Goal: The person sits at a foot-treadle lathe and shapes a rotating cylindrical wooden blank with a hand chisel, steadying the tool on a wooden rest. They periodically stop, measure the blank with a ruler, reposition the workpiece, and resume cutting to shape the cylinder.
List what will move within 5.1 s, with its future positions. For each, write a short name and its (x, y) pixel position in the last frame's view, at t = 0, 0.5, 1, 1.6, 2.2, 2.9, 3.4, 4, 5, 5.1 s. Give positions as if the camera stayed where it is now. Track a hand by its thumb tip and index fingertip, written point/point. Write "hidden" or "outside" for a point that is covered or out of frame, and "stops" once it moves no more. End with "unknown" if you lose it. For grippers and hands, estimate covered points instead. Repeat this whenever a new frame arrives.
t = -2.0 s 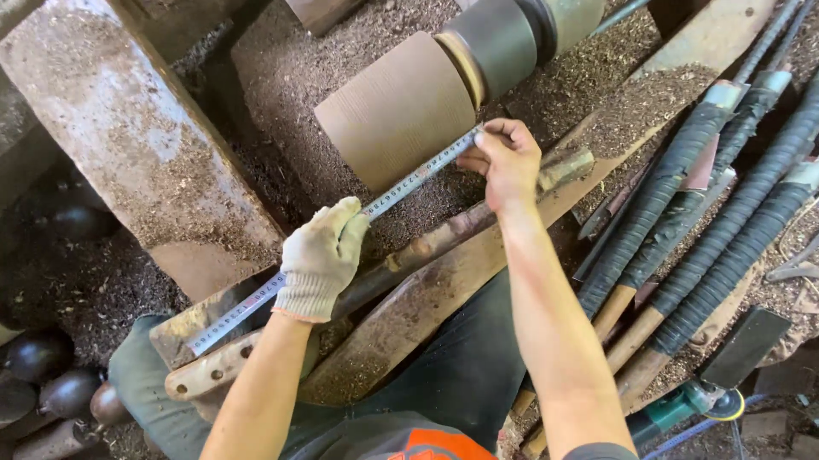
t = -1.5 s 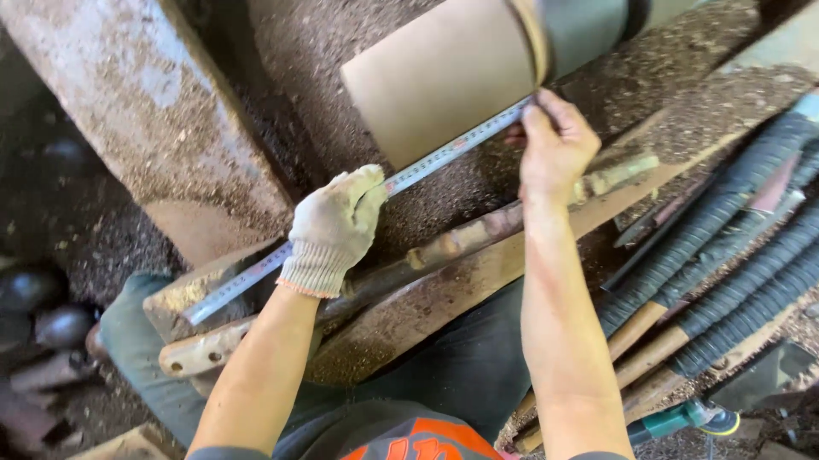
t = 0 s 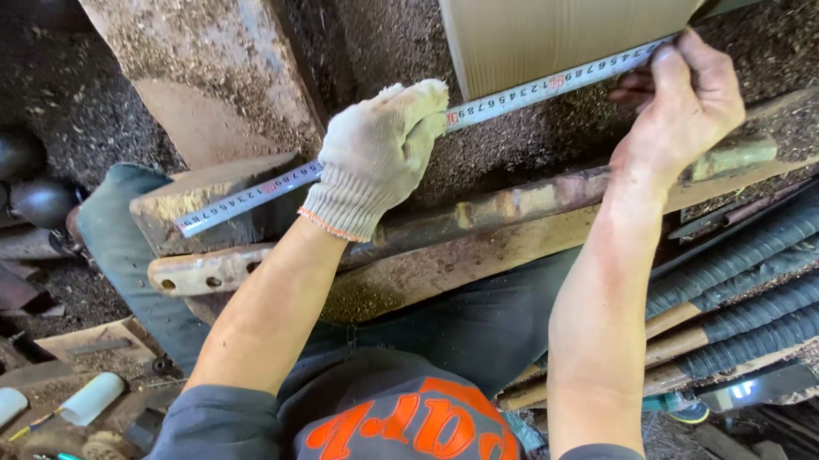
flexible metal ruler strip: (450, 119) (447, 117) (443, 118) (443, 113) (327, 223) outside outside stops
long chisel with black-taped wooden handle: (755, 345) (755, 345) (755, 345) (755, 345) (755, 345) (755, 345) (755, 345) outside hidden outside
wooden tool-rest bar with holes: (467, 217) (467, 217) (467, 217) (467, 217) (467, 217) (467, 217) (467, 217) (458, 286) (308, 134) (302, 142)
left hand: (440, 112)/(442, 101) (439, 111)/(440, 93) (435, 116)/(437, 92) (436, 109)/(438, 99) (329, 242)/(306, 239) (759, 444)/(756, 424) (526, 458)/(568, 455) (275, 414)/(349, 313) (156, 103)/(188, 76) (148, 103)/(190, 86)
right hand: (672, 47)/(675, 32) (673, 46)/(676, 31) (666, 44)/(671, 19) (675, 41)/(675, 21) (734, 278)/(757, 278) (791, 374)/outside (749, 316)/(804, 335) (752, 379)/(750, 387) outside outside

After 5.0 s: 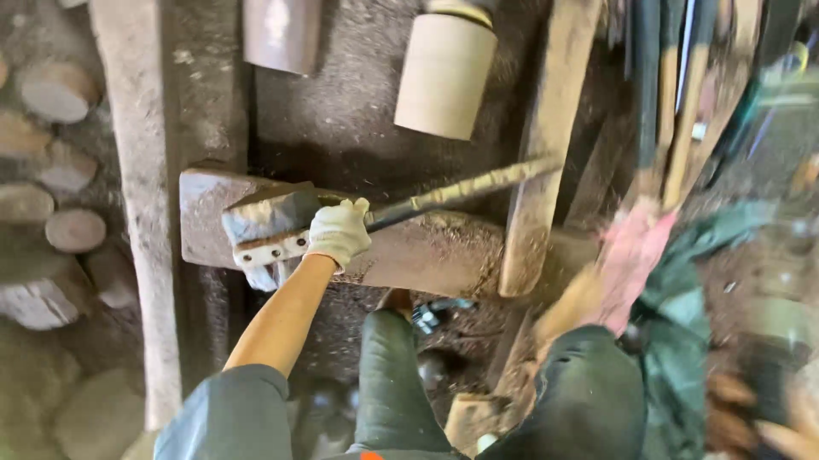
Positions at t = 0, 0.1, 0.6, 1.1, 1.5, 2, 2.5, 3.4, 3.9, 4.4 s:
long chisel with black-taped wooden handle: (772, 377) (638, 397) (514, 375) (472, 344) (459, 345) (453, 345) (462, 342) (471, 340) (456, 340) (435, 345)
wooden tool-rest bar with holes: (397, 211) (398, 214) (438, 202) stops
left hand: (356, 227)/(357, 214) (357, 227)/(360, 216) (382, 220)/(397, 195) (470, 195)/(499, 177) (459, 196)/(490, 170) (462, 193)/(488, 171) (465, 191)/(484, 173) (460, 193)/(477, 178) (464, 189)/(477, 179) (459, 187)/(471, 180)
right hand: (638, 316)/(610, 286) (652, 421)/(637, 365) (530, 370)/(518, 320) (471, 347)/(485, 303) (461, 337)/(482, 295) (459, 334)/(477, 295) (471, 333)/(486, 291) (480, 332)/(489, 286) (463, 330)/(477, 288) (447, 328)/(462, 291)

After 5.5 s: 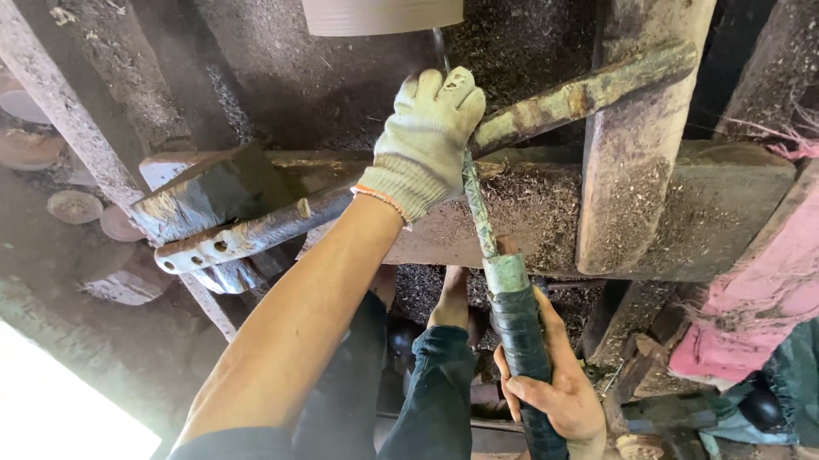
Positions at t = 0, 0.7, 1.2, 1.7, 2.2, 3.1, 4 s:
long chisel with black-taped wooden handle: (525, 351) (492, 363) (458, 370) (457, 367) (509, 358) (512, 356) (467, 369)
left hand: (453, 147)/(470, 111) (447, 145)/(465, 118) (444, 138)/(462, 117) (441, 133)/(455, 119) (447, 148)/(466, 120) (445, 155)/(468, 119) (428, 144)/(451, 121)
right hand: (513, 380)/(533, 289) (480, 391)/(506, 299) (440, 392)/(480, 308) (443, 390)/(479, 304) (499, 384)/(516, 291) (498, 391)/(522, 295) (453, 397)/(484, 306)

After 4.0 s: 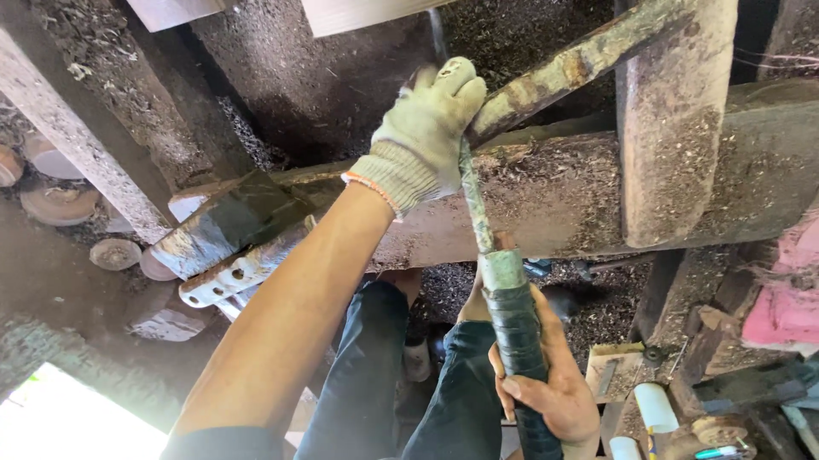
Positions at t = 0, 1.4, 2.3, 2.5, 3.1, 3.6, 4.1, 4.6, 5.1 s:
long chisel with black-taped wooden handle: (521, 351) (599, 319) (535, 351) (520, 354) (499, 356) (541, 345) (580, 322) (592, 316) (597, 314)
left hand: (452, 130)/(473, 102) (478, 138)/(487, 103) (456, 137)/(476, 108) (455, 136)/(475, 108) (447, 135)/(467, 110) (457, 126)/(474, 104) (459, 142)/(473, 106) (463, 147)/(473, 108) (466, 143)/(477, 106)
right hand: (509, 382)/(528, 287) (593, 351)/(581, 256) (527, 381)/(539, 284) (512, 382)/(532, 290) (488, 384)/(513, 294) (536, 376)/(542, 279) (578, 361)/(570, 261) (593, 353)/(579, 255) (599, 352)/(587, 254)

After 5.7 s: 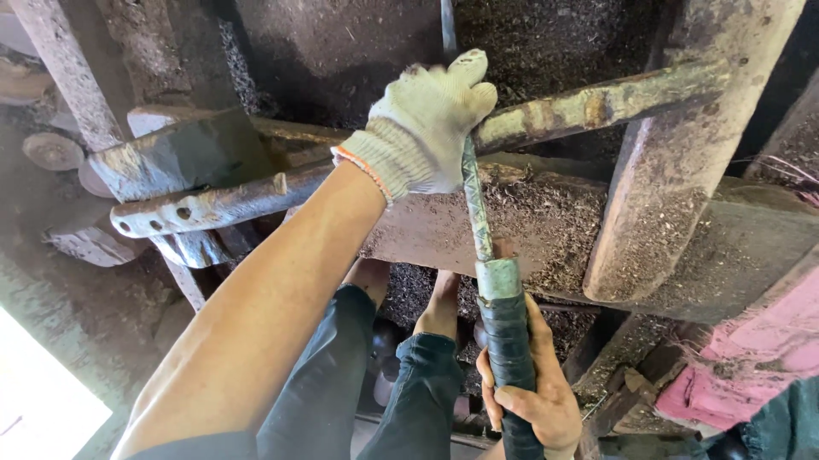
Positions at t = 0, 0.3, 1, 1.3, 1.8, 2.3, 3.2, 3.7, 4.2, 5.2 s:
long chisel with black-taped wooden handle: (511, 358) (498, 359) (450, 365) (432, 367) outside outside hidden hidden hidden hidden
wooden tool-rest bar with holes: (422, 149) (422, 149) (422, 149) (422, 149) (422, 149) (422, 149) (388, 231) (407, 131) (385, 48) (376, 104)
left hand: (444, 150)/(465, 115) (442, 148)/(470, 113) (441, 127)/(464, 101) (461, 114)/(480, 101) (494, 67)/(483, 22) outside (388, 227)/(368, 230) (468, 115)/(424, 130) (351, 214)/(268, 198) (366, 123)/(354, 113)
right hand: (503, 392)/(522, 294) (489, 397)/(517, 300) (427, 399)/(480, 306) (404, 395)/(466, 309) outside unknown

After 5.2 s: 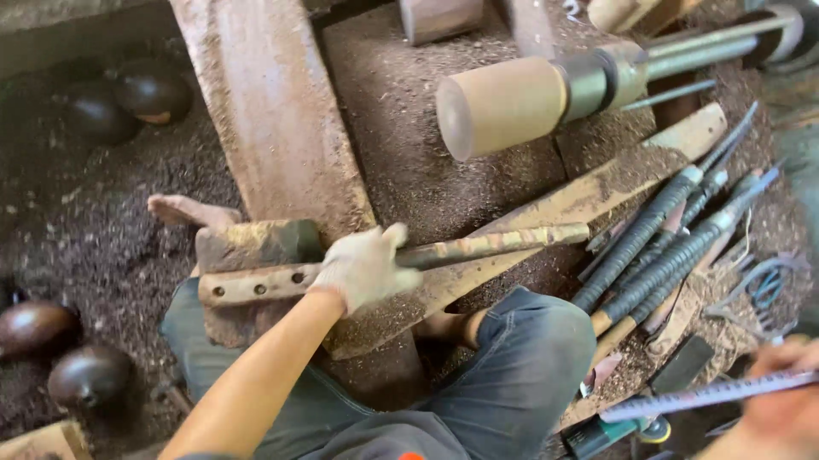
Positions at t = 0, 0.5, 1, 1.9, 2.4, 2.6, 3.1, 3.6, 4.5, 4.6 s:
flexible metal ruler strip: (742, 387) (648, 201) (579, 128) (558, 99) (547, 101) (604, 159) (717, 378) (741, 344) stops
long chisel with black-taped wooden handle: (659, 275) (659, 275) (659, 275) (659, 275) (659, 275) (659, 275) (659, 275) (715, 302) outside outside
wooden tool-rest bar with holes: (397, 259) (402, 314) (402, 314) (402, 314) (402, 314) (402, 314) (402, 314) (402, 314) (407, 210) (408, 205)
pale cylindrical wooden blank: (502, 107) (502, 107) (502, 107) (502, 107) (502, 107) (502, 107) (545, 138) (509, 131) hidden hidden
left hand: (406, 275)/(390, 254) (476, 188)/(491, 194) (477, 167)/(487, 170) (465, 135)/(463, 134) (459, 142)/(459, 139) (452, 134)/(459, 145) (537, 151)/(509, 97) (483, 176)/(457, 111) (423, 230)/(407, 188) (429, 221)/(404, 184)
right hand: (817, 383)/(803, 391) (731, 251)/(715, 247) (625, 124)/(614, 125) (630, 94)/(613, 97) (598, 97)/(585, 99) (638, 114)/(624, 114) (705, 379)/(708, 370) (612, 342)/(649, 334) unknown

